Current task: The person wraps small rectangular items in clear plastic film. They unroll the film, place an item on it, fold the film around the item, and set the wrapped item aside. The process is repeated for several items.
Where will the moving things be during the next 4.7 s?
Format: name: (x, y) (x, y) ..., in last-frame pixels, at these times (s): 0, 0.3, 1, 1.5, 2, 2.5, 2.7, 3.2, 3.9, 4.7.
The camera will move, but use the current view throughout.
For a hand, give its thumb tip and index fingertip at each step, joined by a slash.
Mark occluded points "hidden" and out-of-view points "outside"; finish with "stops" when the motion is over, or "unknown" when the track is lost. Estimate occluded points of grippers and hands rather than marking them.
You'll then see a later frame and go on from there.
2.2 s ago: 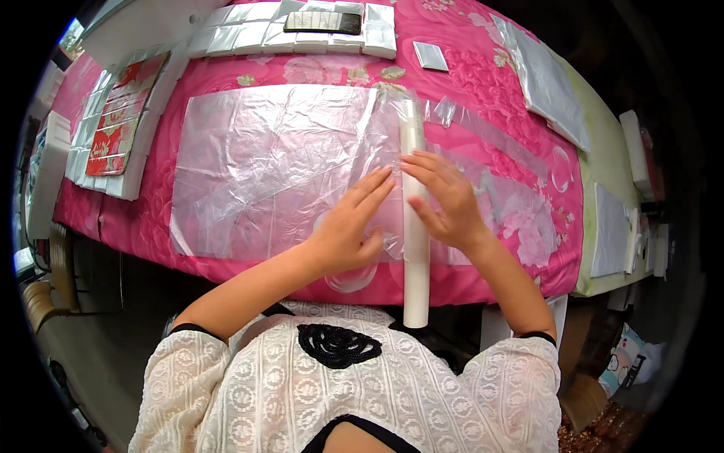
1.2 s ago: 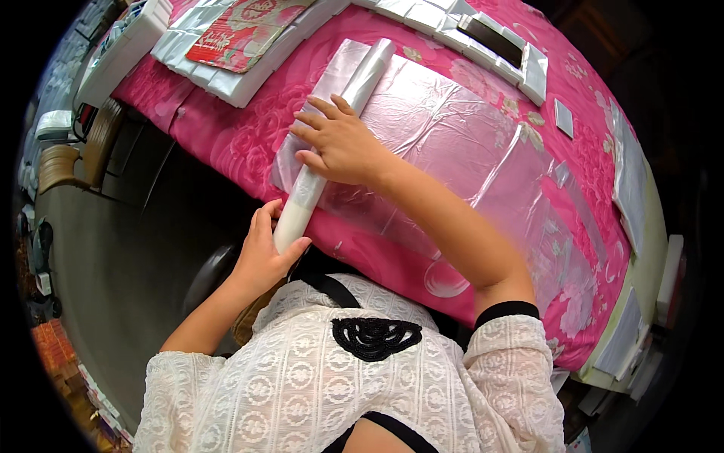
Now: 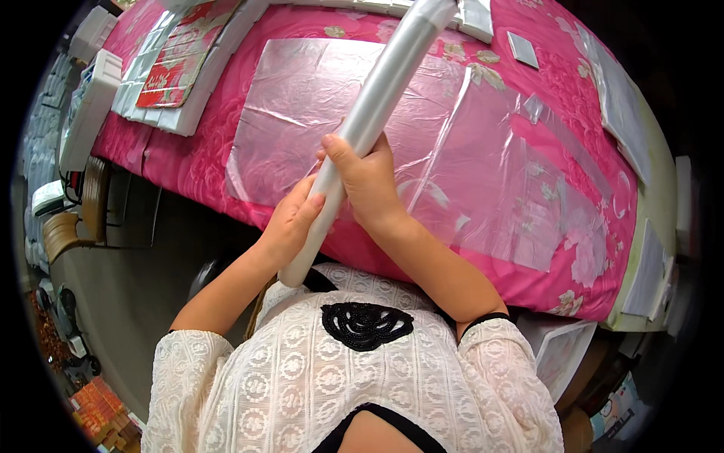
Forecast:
white plastic pipe: (360, 130) (344, 192) (354, 210) (376, 205) (415, 184) (428, 184) (532, 138) (440, 158) (460, 94) (460, 94)
clear plastic sheet: (382, 88) (369, 167) (436, 141) (439, 156) (440, 147) (434, 146) (434, 159) (425, 178) (429, 169) (437, 147)
left hand: (324, 195)/(334, 184) (305, 251)/(317, 255) (293, 285)/(299, 279) (335, 228)/(341, 191) (401, 283)/(429, 223) (405, 291)/(429, 232) (403, 288)/(434, 227) (397, 283)/(427, 242) (380, 273)/(394, 261) (410, 178)/(410, 137)
right hand: (326, 138)/(345, 123) (450, 73)/(445, 75) (494, 88)/(493, 91) (478, 84)/(475, 85) (466, 78)/(464, 79) (451, 208)/(446, 174) (535, 162)/(545, 135) (468, 175)/(460, 145) (443, 227)/(416, 199) (448, 172)/(444, 176)

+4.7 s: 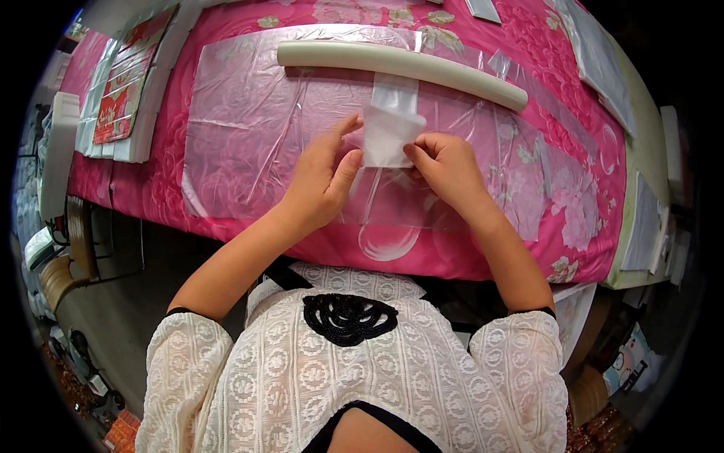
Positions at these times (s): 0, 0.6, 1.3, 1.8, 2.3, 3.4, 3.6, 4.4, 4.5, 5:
white plastic pipe: (407, 63) (407, 63) (407, 63) (407, 63) (407, 63) (407, 63) (407, 63) (407, 63) (407, 63) (409, 84)
clear plastic sheet: (393, 125) (394, 115) (394, 162) (391, 147) (392, 144) (354, 168) (292, 235) (485, 8) (489, 9) (492, 10)
left hand: (364, 165)/(360, 119) (387, 209)/(391, 152) (377, 223)/(389, 192) (374, 172)/(362, 134) (391, 177)/(388, 120) (293, 261)/(304, 254) (288, 258)/(296, 256) (262, 176)/(256, 140) (254, 162)/(248, 128) (253, 133)/(232, 88)
right hand: (410, 149)/(407, 153) (405, 158)/(400, 124) (415, 192)/(402, 181) (405, 151)/(408, 163) (400, 143)/(410, 163) (318, 184)/(329, 135) (270, 260)/(268, 209) (501, 13)/(498, 15) (501, 13)/(499, 15) (457, 121)/(455, 80)

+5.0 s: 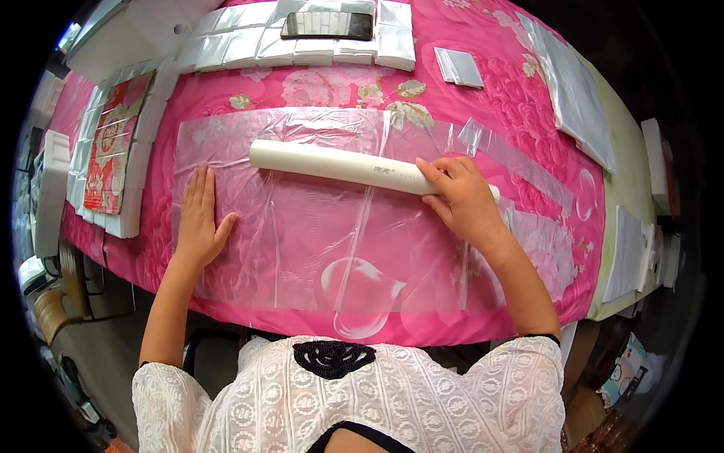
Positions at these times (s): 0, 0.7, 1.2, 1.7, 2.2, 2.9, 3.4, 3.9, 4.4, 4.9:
white plastic pipe: (377, 171) (388, 241) (385, 245) (410, 266) (412, 264) (412, 264) (408, 265) (413, 267) (413, 269) (407, 265)
clear plastic sheet: (351, 215) (351, 215) (370, 210) (391, 244) (350, 230) (358, 224) (356, 221) (305, 202) (312, 226) (305, 206)
right hand: (425, 201)/(423, 161) (422, 260)/(445, 219) (561, 246)/(566, 235) (476, 291)/(489, 282) (366, 355)/(360, 319) (549, 260)/(550, 257) (410, 343)/(426, 332) (396, 351)/(407, 342) (395, 351)/(408, 343) (398, 345)/(412, 339)

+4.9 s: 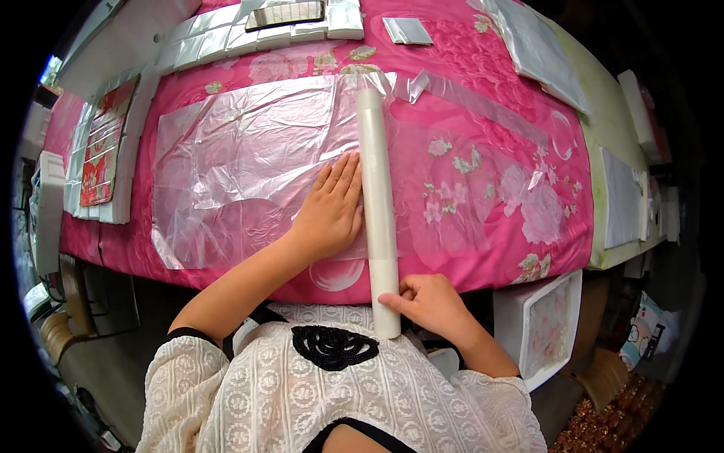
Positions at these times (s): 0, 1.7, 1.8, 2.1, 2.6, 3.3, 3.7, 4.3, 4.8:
white plastic pipe: (379, 210) (381, 208) (381, 208) (381, 208) (381, 208) (253, 217) (212, 221) (171, 224) (218, 196)
clear plastic sheet: (277, 170) (267, 165) (263, 167) (273, 172) (274, 172) (206, 188) (189, 192) (165, 193) (216, 165)
left hand: (358, 206)/(360, 163) (343, 152)/(333, 113) (333, 153)/(326, 117) (240, 162)/(232, 134) (183, 202)/(178, 176) (171, 255)/(159, 223) (200, 293)/(188, 270) (167, 309)/(208, 276) (202, 299)/(249, 268)
right hand: (385, 301)/(401, 296) (337, 179)/(339, 57) (341, 181)/(344, 57) (562, 65)/(531, 55) (443, 189)/(444, 160) (240, 273)/(216, 244) (198, 223)/(182, 200) (137, 174)/(149, 159) (178, 162)/(198, 137)

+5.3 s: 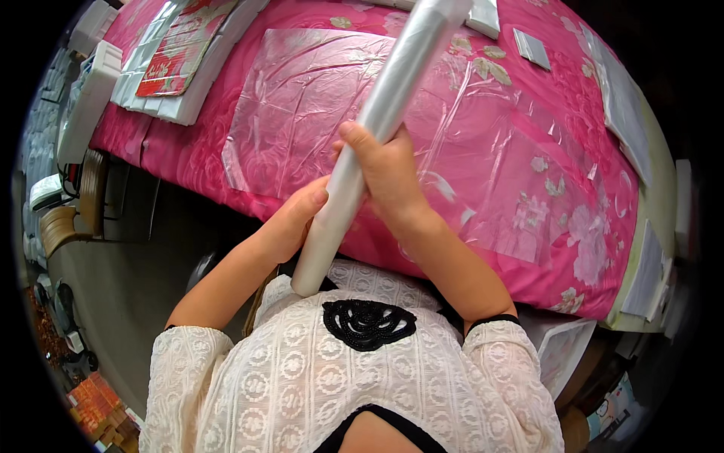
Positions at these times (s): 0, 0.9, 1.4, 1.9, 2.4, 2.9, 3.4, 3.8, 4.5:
white plastic pipe: (371, 134) (348, 206) (316, 258) (407, 179) (417, 176) (485, 154) (451, 195) (457, 83) (457, 95)
clear plastic sheet: (391, 91) (377, 179) (492, 154) (441, 154) (449, 142) (439, 160) (439, 164) (438, 166) (438, 177)
left hand: (328, 184)/(357, 192) (307, 263)/(324, 269) (270, 296)/(288, 292) (391, 198)/(404, 159) (401, 280)/(430, 227) (407, 286)/(438, 245) (408, 280)/(441, 233) (406, 270)/(440, 243) (399, 247)/(428, 218)
right hand: (344, 124)/(358, 113) (424, 121)/(425, 129) (551, 113)/(548, 116) (488, 86)/(487, 93) (500, 73)/(493, 76) (506, 186)/(511, 154) (491, 209)/(485, 177) (483, 101)/(477, 75) (441, 222)/(430, 199)

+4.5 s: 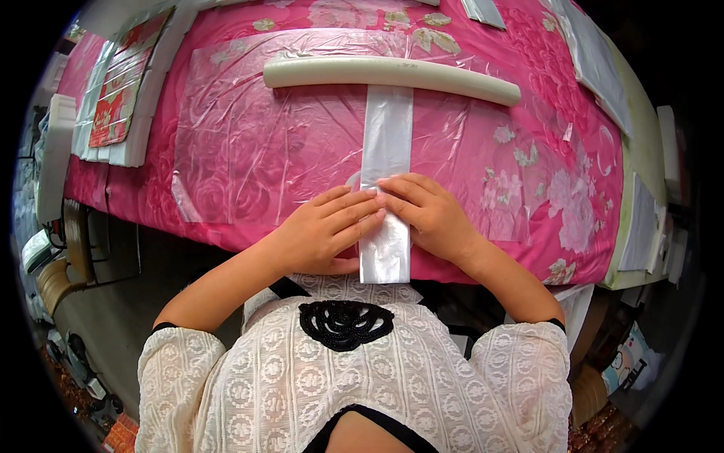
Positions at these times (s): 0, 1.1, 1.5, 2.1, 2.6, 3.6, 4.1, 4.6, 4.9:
clear plastic sheet: (387, 170) (391, 128) (391, 128) (385, 195) (382, 165) (384, 165) (297, 237) (388, 82) (492, 8)
left hand: (360, 250)/(382, 216) (376, 210)/(387, 168) (371, 193)/(372, 182) (362, 242)/(381, 208) (358, 178)/(342, 132) (382, 221)/(369, 155) (297, 262)/(306, 260) (292, 221)/(288, 191) (315, 226)/(318, 196)
right hand: (401, 215)/(384, 194) (408, 174)/(397, 140) (419, 164)/(403, 142) (411, 217)/(402, 203) (404, 168)/(410, 181) (408, 178)/(416, 149) (282, 264)/(281, 206) (419, 95)/(420, 91) (494, 15)/(496, 18)

